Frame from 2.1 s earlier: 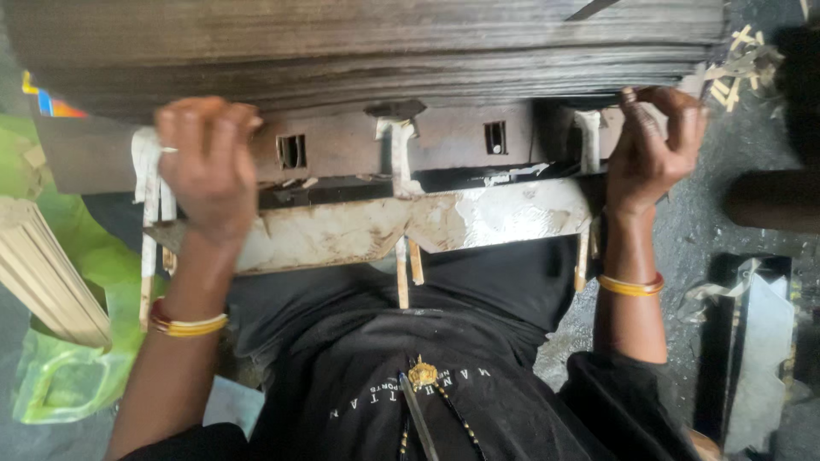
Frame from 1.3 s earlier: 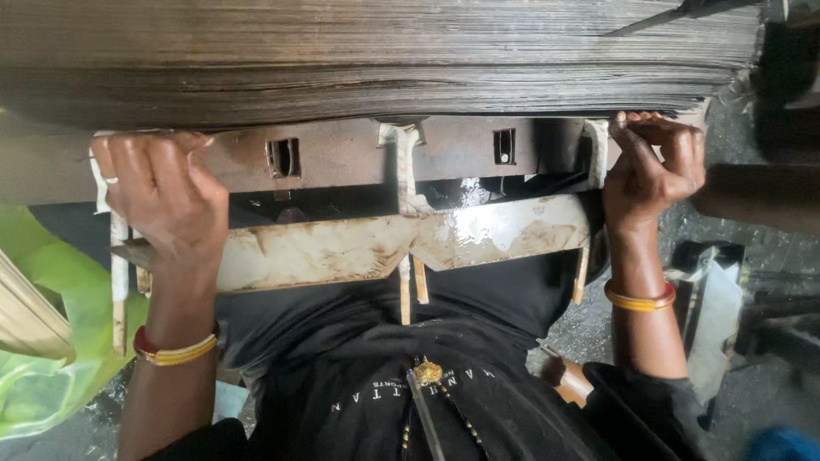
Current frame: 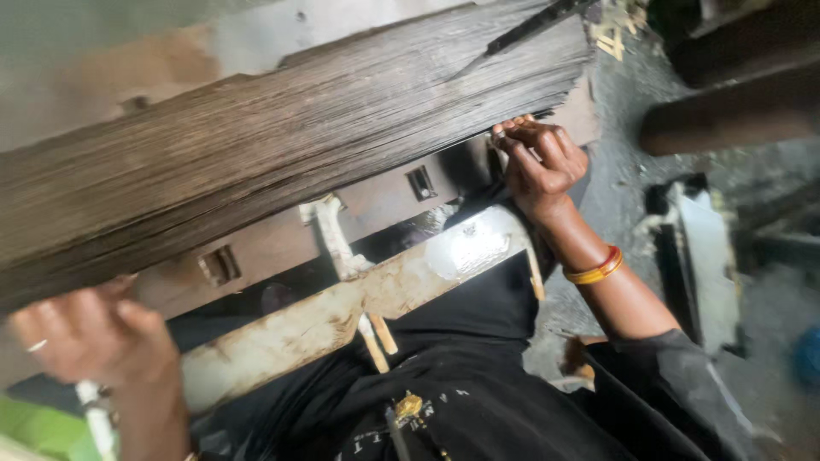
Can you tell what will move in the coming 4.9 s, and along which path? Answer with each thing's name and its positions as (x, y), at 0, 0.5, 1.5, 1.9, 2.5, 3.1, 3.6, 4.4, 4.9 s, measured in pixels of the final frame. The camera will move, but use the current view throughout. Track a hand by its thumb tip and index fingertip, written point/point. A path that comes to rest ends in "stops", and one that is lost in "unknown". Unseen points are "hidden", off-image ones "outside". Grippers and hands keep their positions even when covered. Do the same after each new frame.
thin metal lamination sheet: hidden hidden hidden (379, 254) (268, 222) (275, 210) (296, 202) (319, 190) (322, 179)
left hand: (114, 301)/(102, 296) (361, 329)/(315, 267) (340, 296)/(341, 274) (88, 356)/(80, 359) outside outside outside (280, 196)/(279, 203) (294, 186)/(289, 194)
right hand: (504, 130)/(503, 136) (400, 279)/(388, 227) (403, 276)/(411, 257) (407, 251)/(417, 240) (348, 194)/(361, 193) (377, 170)/(385, 165) (380, 160)/(394, 160) (387, 159)/(398, 169) (384, 149)/(400, 159)

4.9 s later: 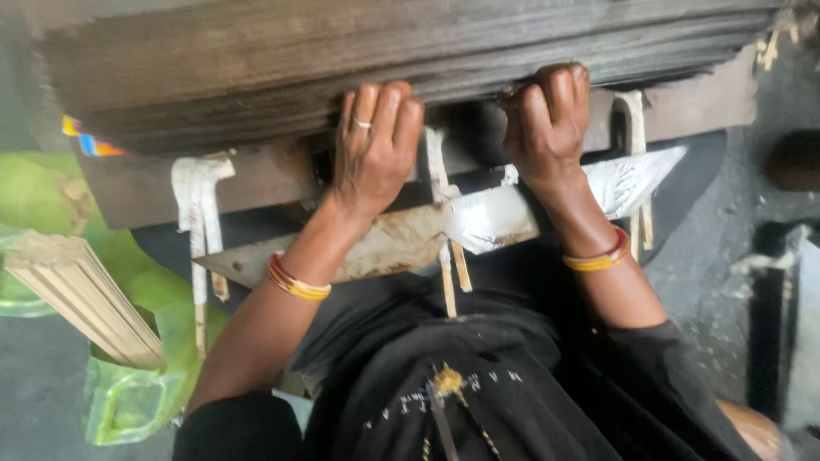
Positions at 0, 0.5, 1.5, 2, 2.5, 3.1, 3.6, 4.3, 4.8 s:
notched silver metal strip: (445, 223) (445, 223) (445, 223) (445, 223) (445, 219) (448, 219) (451, 221) (477, 175) (490, 131)
thin metal lamination sheet: (438, 106) (426, 113) (425, 125) (428, 121) hidden hidden hidden hidden hidden
left hand: (411, 106)/(406, 111) (289, 135)/(277, 132) (236, 151)/(245, 172) (243, 149)/(247, 166) (431, 256)/(396, 181) (433, 259)/(409, 190) (434, 268)/(411, 195) (431, 217)/(434, 195) (406, 172)/(401, 148)
right hand: (505, 90)/(521, 102) (530, 104)/(522, 92) (569, 113)/(562, 120) (557, 101)/(556, 105) (602, 119)/(651, 57) (483, 258)/(474, 183) (478, 259)/(475, 188) (554, 200)/(538, 168) unknown

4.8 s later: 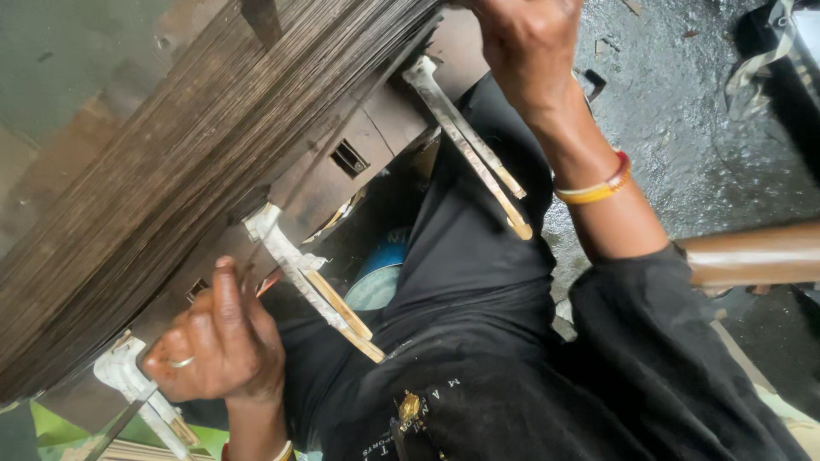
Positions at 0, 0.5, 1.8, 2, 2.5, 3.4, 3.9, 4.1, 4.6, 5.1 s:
black-handled blade tool: hidden hidden hidden hidden hidden (271, 15) (301, 206) (291, 223) (290, 244) (293, 229)
notched silver metal strip: (279, 205) (287, 200) (270, 190) (273, 198) (273, 192) (236, 219) stops
left hand: (243, 278)/(221, 264) (233, 273)/(222, 257) (221, 227)/(214, 243) (219, 228)/(219, 250) (228, 228)/(232, 242) (212, 215)/(204, 223) (208, 223)/(206, 227) (211, 223)/(210, 230) (222, 226)/(222, 237) (213, 221)/(217, 236)

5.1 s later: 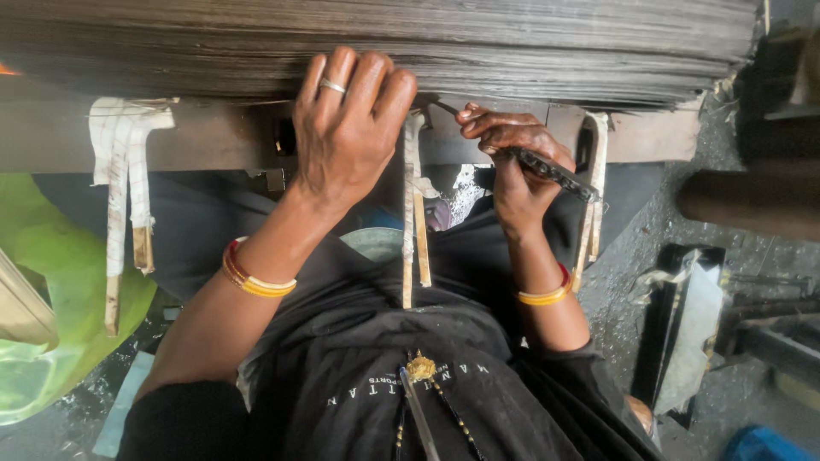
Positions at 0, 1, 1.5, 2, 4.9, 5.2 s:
black-handled blade tool: (529, 159) (694, 159) outside stops
notched silver metal strip: (423, 95) (415, 96) (408, 91) (409, 105) hidden hidden
left hand: (389, 83)/(386, 98) (384, 89)/(385, 93) (261, 95)/(258, 94) (248, 105)/(247, 121) unknown
right hand: (499, 142)/(492, 149) (647, 115)/(642, 116) (562, 43)/outside (544, 112)/(497, 100) (583, 163)/(597, 151) (572, 168)/(583, 160)

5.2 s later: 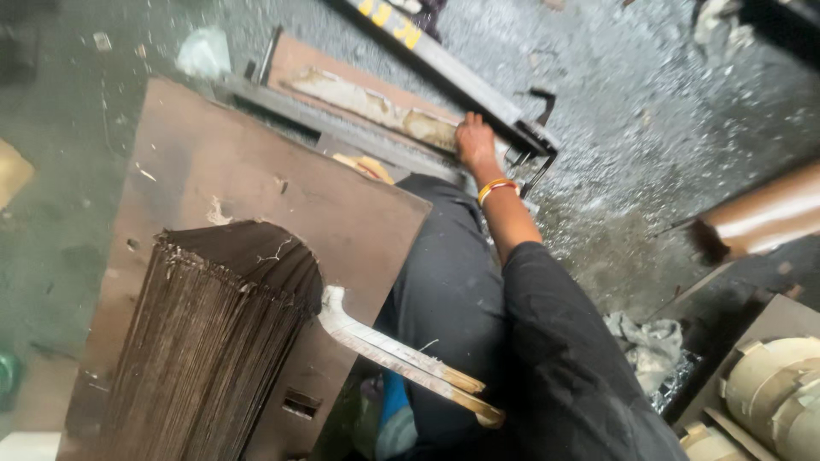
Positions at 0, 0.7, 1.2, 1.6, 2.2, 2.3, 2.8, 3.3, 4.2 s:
bunch of rust-stained metal strips: (388, 113) (402, 125) (489, 157) (154, 449) outside outside outside outside outside
right hand: (458, 138)/(457, 119) (433, 157)/(455, 105) (518, 291)/(587, 255) outside outside outside outside/(332, 449) outside/(328, 455) outside

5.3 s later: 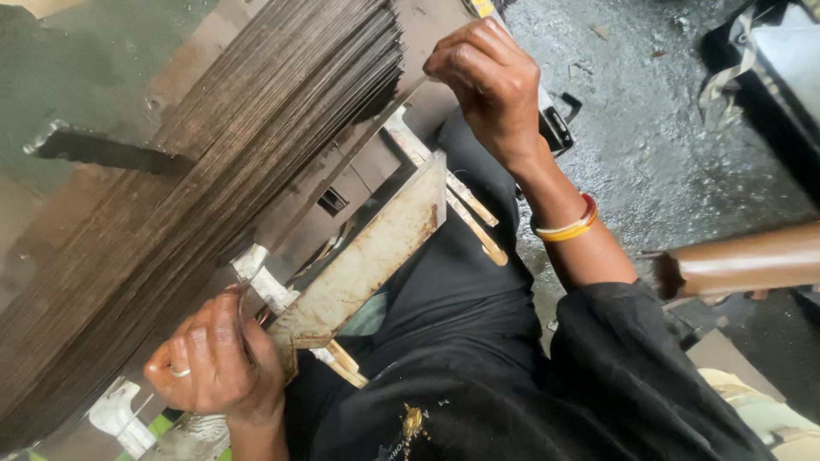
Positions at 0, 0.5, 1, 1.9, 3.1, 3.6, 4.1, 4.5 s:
thin rust-stained metal sheet: (275, 250) (267, 233) (259, 232) (247, 246) (252, 246) (250, 243) (256, 249) (244, 247)
left hand: (230, 297)/(230, 294) (228, 310)/(217, 298) (230, 287)/(226, 283) (208, 276)/(204, 286) (217, 280)/(219, 285) (179, 348)/(180, 355) (158, 371)/(176, 373) (164, 354)/(167, 358)
right hand: (430, 68)/(437, 64) (424, 56)/(425, 52) (418, 51)/(429, 53) (448, 53)/(443, 60) (446, 63)/(436, 70) (421, 105)/(392, 107) (411, 105)/(405, 117) (387, 109)/(375, 116)

